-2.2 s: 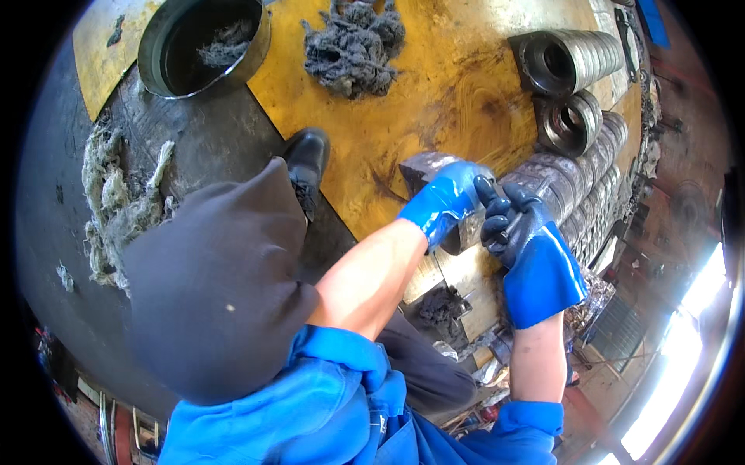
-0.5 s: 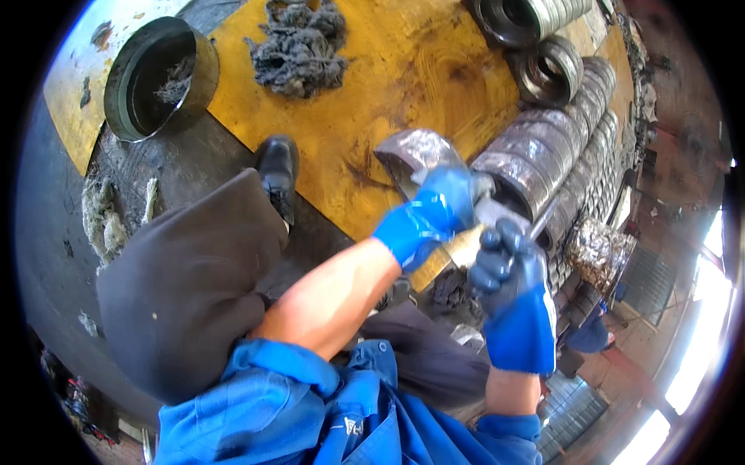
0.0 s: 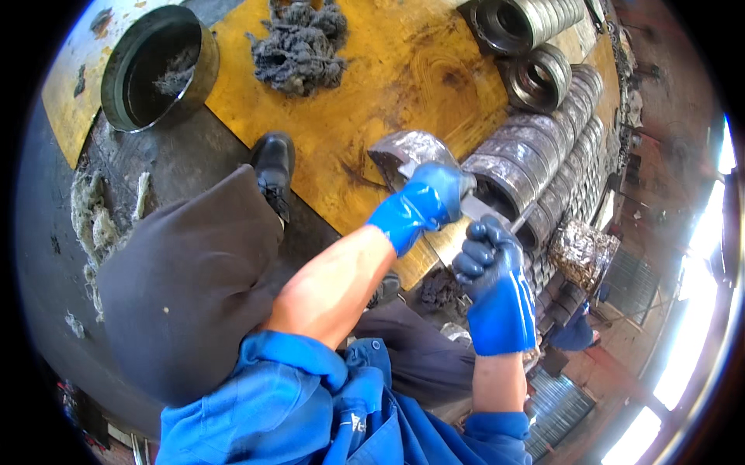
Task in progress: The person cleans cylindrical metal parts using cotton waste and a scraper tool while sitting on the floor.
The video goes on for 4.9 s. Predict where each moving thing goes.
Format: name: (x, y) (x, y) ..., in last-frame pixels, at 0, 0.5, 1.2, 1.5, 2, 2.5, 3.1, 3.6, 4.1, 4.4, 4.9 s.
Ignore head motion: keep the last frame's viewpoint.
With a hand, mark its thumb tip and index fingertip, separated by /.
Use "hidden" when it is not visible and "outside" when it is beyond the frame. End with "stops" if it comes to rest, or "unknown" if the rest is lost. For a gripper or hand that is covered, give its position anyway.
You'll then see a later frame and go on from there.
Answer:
metal scraper with bolt handle: (487, 215) (501, 226) (496, 247) (488, 242) (460, 283) (457, 242) (458, 241) (459, 234) (461, 232) (468, 258) (454, 244)
cylindrical metal part: (410, 160) (410, 160) (410, 160) (410, 160) (410, 160) (422, 173) (428, 183) (432, 195) stops
left hand: (464, 210)/(471, 199) (479, 221)/(485, 207) (478, 226)/(485, 218) (471, 221)/(478, 215) (453, 264)/(465, 258) (413, 181)/(464, 147) (409, 185)/(455, 151) (428, 181)/(461, 138) (604, 138)/(625, 62) (628, 134)/(616, 50) (647, 143)/(633, 69)
right hand: (492, 229)/(497, 238) (506, 240)/(514, 248) (509, 251)/(497, 265) (492, 248)/(473, 255) (468, 299)/(471, 278) (444, 275)/(446, 250) (448, 266)/(446, 256) (438, 266)/(439, 254) (450, 265)/(447, 250) (469, 267)/(467, 240) (463, 260)/(459, 246)

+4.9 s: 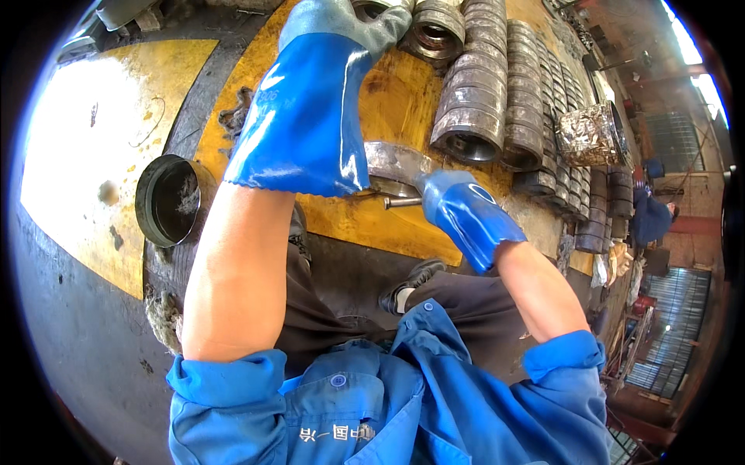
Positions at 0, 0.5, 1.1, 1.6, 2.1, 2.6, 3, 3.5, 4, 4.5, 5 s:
metal scraper with bolt handle: (417, 188) (410, 175) (410, 187) (399, 183) (404, 188) (401, 183) (400, 187) (405, 183) (397, 180) (381, 178) (383, 178)
left hand: (397, 14)/outside (400, 13)/(363, 9) (399, 12)/outside unknown
right hand: (430, 194)/(425, 188) (435, 195)/(414, 165) (427, 195)/(416, 184) (418, 192)/(407, 172) (422, 197)/(422, 194) (410, 202)/(410, 198) (418, 203)/(421, 201) (417, 197)/(411, 186) (409, 191)/(411, 190) (390, 192)/(390, 189) (399, 194)/(402, 194)

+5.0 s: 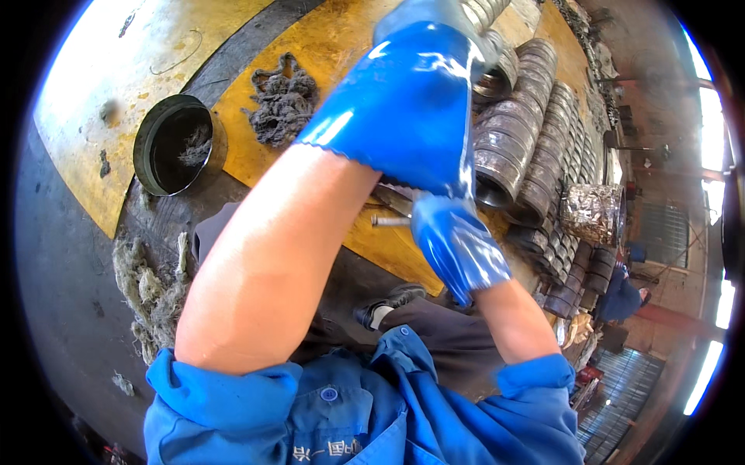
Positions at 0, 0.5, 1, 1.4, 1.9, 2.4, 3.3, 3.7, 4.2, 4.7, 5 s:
metal scraper with bolt handle: (413, 202) (418, 204) (442, 200) (438, 219) (451, 215) (457, 218) (462, 223) (462, 235) (463, 224) (463, 221) (461, 226)
left hand: (478, 40)/outside (476, 43)/outside (481, 50)/(440, 5) (470, 83)/(449, 38) (460, 92)/(446, 48) (456, 97)/(450, 62) (471, 131)/(463, 82) (466, 128)/(465, 86) (465, 118)/(465, 91) (482, 137)/(486, 90) (481, 144)/(472, 94)
right hand: (424, 224)/(425, 224) (426, 227)/(426, 221) (442, 231)/(441, 217) (442, 245)/(441, 235) (444, 253)/(444, 244) (448, 248)/(444, 240) (456, 246)/(451, 247) (463, 260)/(458, 260) (460, 252)/(453, 241) (462, 243)/(451, 249) (464, 243)/(454, 241)

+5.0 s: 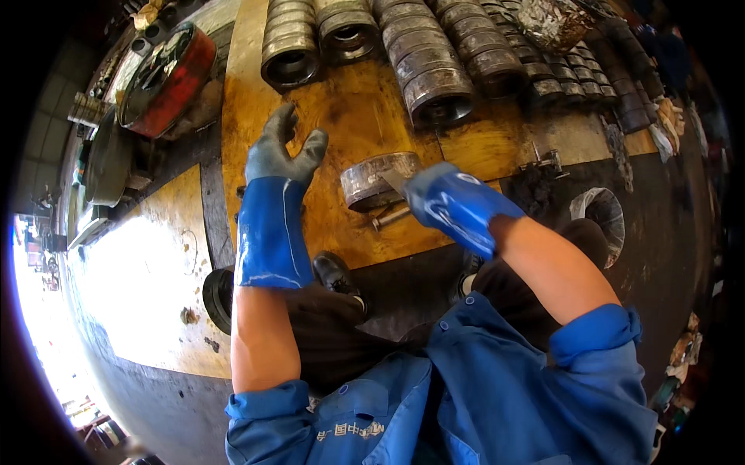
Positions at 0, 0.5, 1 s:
metal scraper with bolt handle: (400, 186) (403, 192) (420, 186)
left hand: (318, 135)/(285, 114) (323, 146)/(293, 120) (333, 147)/(311, 119)
right hand: (412, 197)/(413, 200) (416, 204)/(418, 195) (426, 207)/(425, 212)

